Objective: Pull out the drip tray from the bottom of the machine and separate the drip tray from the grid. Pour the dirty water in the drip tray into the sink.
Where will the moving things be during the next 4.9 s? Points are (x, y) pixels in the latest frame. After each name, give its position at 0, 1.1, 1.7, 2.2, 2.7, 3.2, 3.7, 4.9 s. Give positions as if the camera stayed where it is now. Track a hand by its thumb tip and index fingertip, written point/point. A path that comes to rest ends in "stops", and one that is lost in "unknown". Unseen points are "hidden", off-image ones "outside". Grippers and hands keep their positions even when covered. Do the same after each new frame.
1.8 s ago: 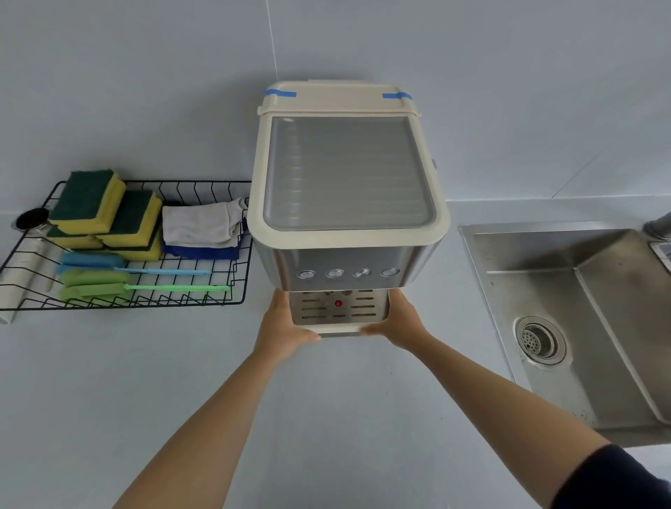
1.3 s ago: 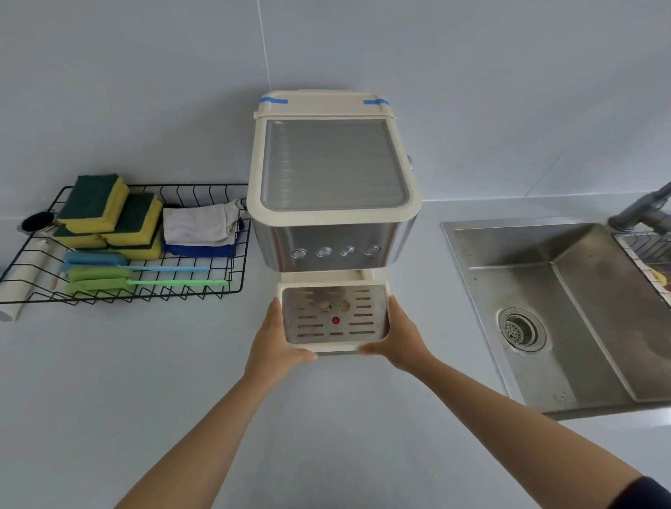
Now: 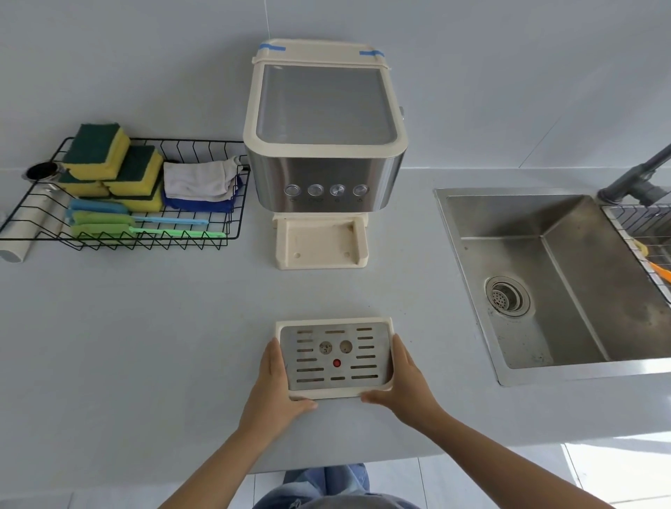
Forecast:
slotted metal grid: (335, 356) (334, 359) (345, 328) (398, 289) (412, 292) (408, 294) (413, 290) (413, 290)
left hand: (319, 398)/(281, 329) (329, 388)/(326, 347) (338, 357)/(339, 319) (393, 311)/(390, 279) (410, 308)/(404, 283) (403, 309)/(399, 287) (388, 306)/(380, 255) (307, 400)/(271, 319)
right hand: (356, 394)/(372, 339) (349, 392)/(341, 343) (359, 361)/(357, 320) (412, 318)/(409, 283) (427, 314)/(421, 285) (421, 313)/(417, 287) (404, 319)/(403, 264) (360, 399)/(393, 316)

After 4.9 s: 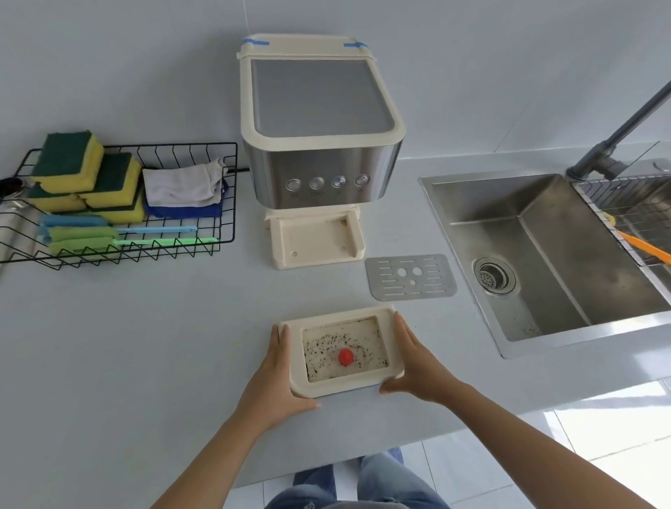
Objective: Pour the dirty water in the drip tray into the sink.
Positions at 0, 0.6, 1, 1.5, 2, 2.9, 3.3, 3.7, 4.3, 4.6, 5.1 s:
cream drip tray with red float: (343, 351) (365, 329) (401, 303) (466, 265) (517, 242) (526, 240) (519, 247) (519, 247) (529, 237) (526, 253) (526, 255)
left hand: (323, 396)/(278, 319) (338, 369)/(305, 283) (377, 337)/(349, 250) (459, 294)/(431, 222) (529, 262)/(503, 205) (533, 241)/(523, 203) (528, 232)/(504, 215) (527, 220)/(484, 206) (538, 207)/(504, 213) (535, 227)/(516, 239) (536, 226)/(495, 235)
right hand: (375, 388)/(397, 304) (392, 372)/(415, 288) (427, 346)/(451, 271) (507, 300)/(513, 237) (564, 269)/(560, 222) (569, 257)/(556, 235) (562, 258)/(552, 255) (562, 247)/(574, 261) (576, 229)/(579, 249) (567, 247)/(572, 271) (572, 250)/(581, 273)

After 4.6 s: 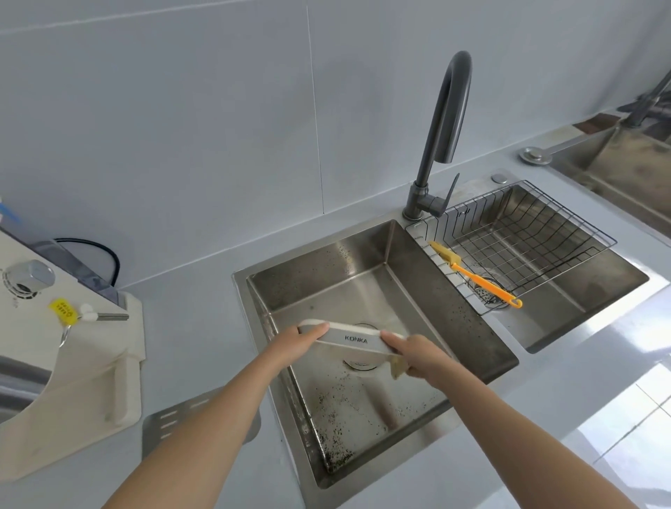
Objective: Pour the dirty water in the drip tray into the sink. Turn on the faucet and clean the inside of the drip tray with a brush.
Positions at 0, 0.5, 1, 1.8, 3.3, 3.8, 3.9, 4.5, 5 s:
cream drip tray with red float: (353, 338) (354, 341) (361, 342) (402, 283) (404, 237) (406, 237) (407, 237) (409, 241) (407, 246)
left hand: (330, 321)/(320, 338) (329, 322)/(308, 330) (332, 326)/(319, 332) (353, 295)/(354, 290) (358, 241)/(364, 236) (359, 240)/(365, 234) (360, 240)/(366, 234) (363, 244)/(369, 237) (362, 248)/(363, 244)
right hand: (378, 331)/(391, 358) (382, 335)/(397, 361) (391, 330)/(403, 351) (438, 280)/(439, 254) (444, 164)/(443, 193) (443, 194)/(442, 193) (443, 194)/(441, 192) (445, 199)/(447, 190) (443, 198)/(448, 190)

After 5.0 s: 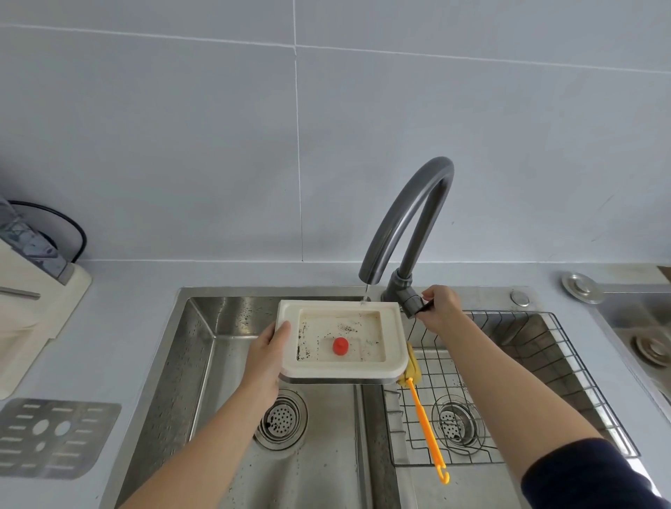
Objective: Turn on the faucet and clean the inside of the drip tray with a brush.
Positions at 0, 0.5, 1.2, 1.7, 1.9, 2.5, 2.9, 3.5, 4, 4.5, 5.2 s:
cream drip tray with red float: (341, 341) (338, 345) (322, 358) (322, 360) (324, 356) (351, 349) (357, 350) (373, 346) (360, 343) (336, 341) (320, 334)
sponge brush with orange handle: (419, 408) (419, 408) (430, 395) (434, 372) (417, 371) (441, 385) (424, 364) (384, 353) (366, 368) (366, 360) (371, 362)
left hand: (288, 323)/(294, 318) (285, 325)/(291, 322) (271, 337)/(277, 330) (270, 337)/(275, 327) (273, 334)/(279, 327) (299, 332)/(309, 327) (304, 333)/(315, 327) (320, 320)/(333, 311) (310, 306)/(322, 298) (292, 301)/(299, 290) (277, 298)/(282, 277)
right hand: (420, 300)/(426, 294) (412, 312)/(416, 307) (441, 405)/(434, 407) (469, 402)/(459, 392) (479, 418)/(446, 389) (514, 432)/(472, 400) (489, 413)/(452, 368) (446, 387)/(411, 352) (434, 390)/(391, 360) (435, 356)/(385, 343) (426, 379)/(398, 363)

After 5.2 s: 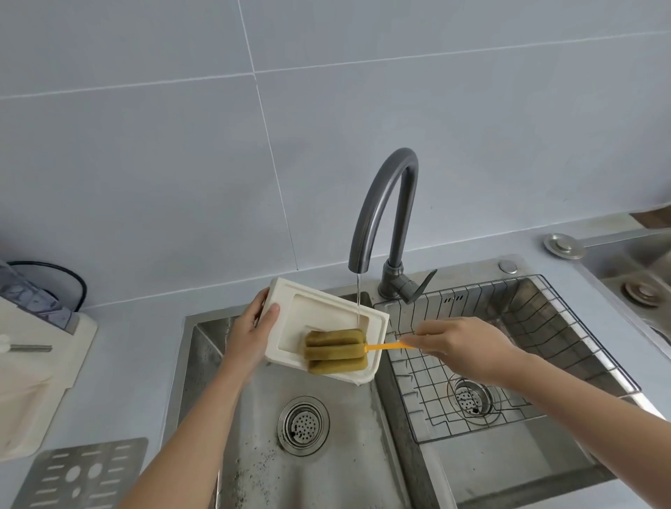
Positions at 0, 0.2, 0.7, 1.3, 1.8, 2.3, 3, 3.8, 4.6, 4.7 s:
cream drip tray with red float: (325, 332) (322, 330) (330, 321) (347, 324) (393, 323) (404, 331) (362, 316) (338, 311) stops
sponge brush with orange handle: (376, 347) (399, 345) (402, 327) (434, 335) (433, 316) (411, 347) (429, 328) (418, 333) (414, 329) (418, 338)
left hand: (278, 305)/(280, 286) (279, 303)/(283, 288) (284, 297)/(287, 281) (299, 298)/(298, 284) (343, 288)/(352, 281) (355, 290)/(364, 282) (317, 287)/(324, 277) (287, 290)/(295, 285) (295, 290)/(299, 279) (296, 290)/(300, 279)
right hand: (430, 354)/(402, 345) (438, 342)/(412, 333) (463, 339)/(421, 318) (496, 337)/(462, 329) (504, 339)/(464, 314) (479, 356)/(434, 336) (505, 354)/(467, 332) (484, 357)/(450, 338) (469, 338)/(443, 332) (474, 344)/(450, 342)

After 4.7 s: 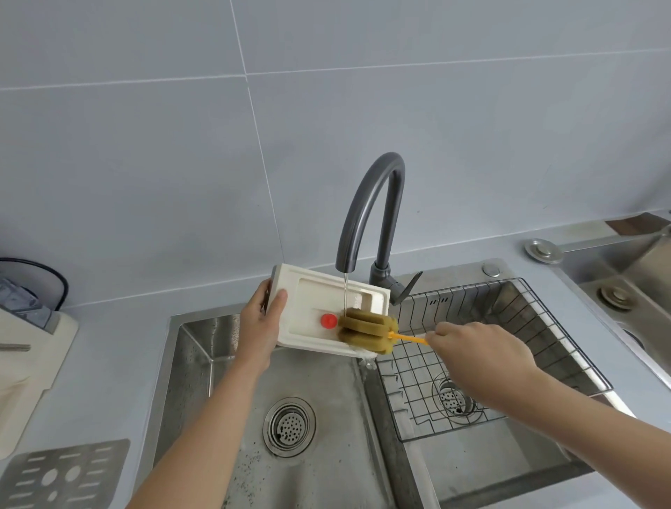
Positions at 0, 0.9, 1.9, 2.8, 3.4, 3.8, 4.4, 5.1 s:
cream drip tray with red float: (329, 312) (346, 330) (346, 339) (317, 343) (320, 347) (322, 338) stops
sponge brush with orange handle: (402, 337) (483, 326) (414, 391) stops
left hand: (284, 290)/(288, 279) (291, 317)/(300, 317) (289, 325)/(299, 326) (297, 385)/(271, 324) (275, 355)/(261, 323) (275, 351)/(258, 318) stops
right hand: (455, 343)/(433, 341) (517, 347)/(506, 356) (403, 391)/(420, 339) (358, 386)/(349, 312) (360, 387)/(349, 314) (360, 364)/(367, 298) (410, 257)/(409, 272) (370, 285)/(390, 263)

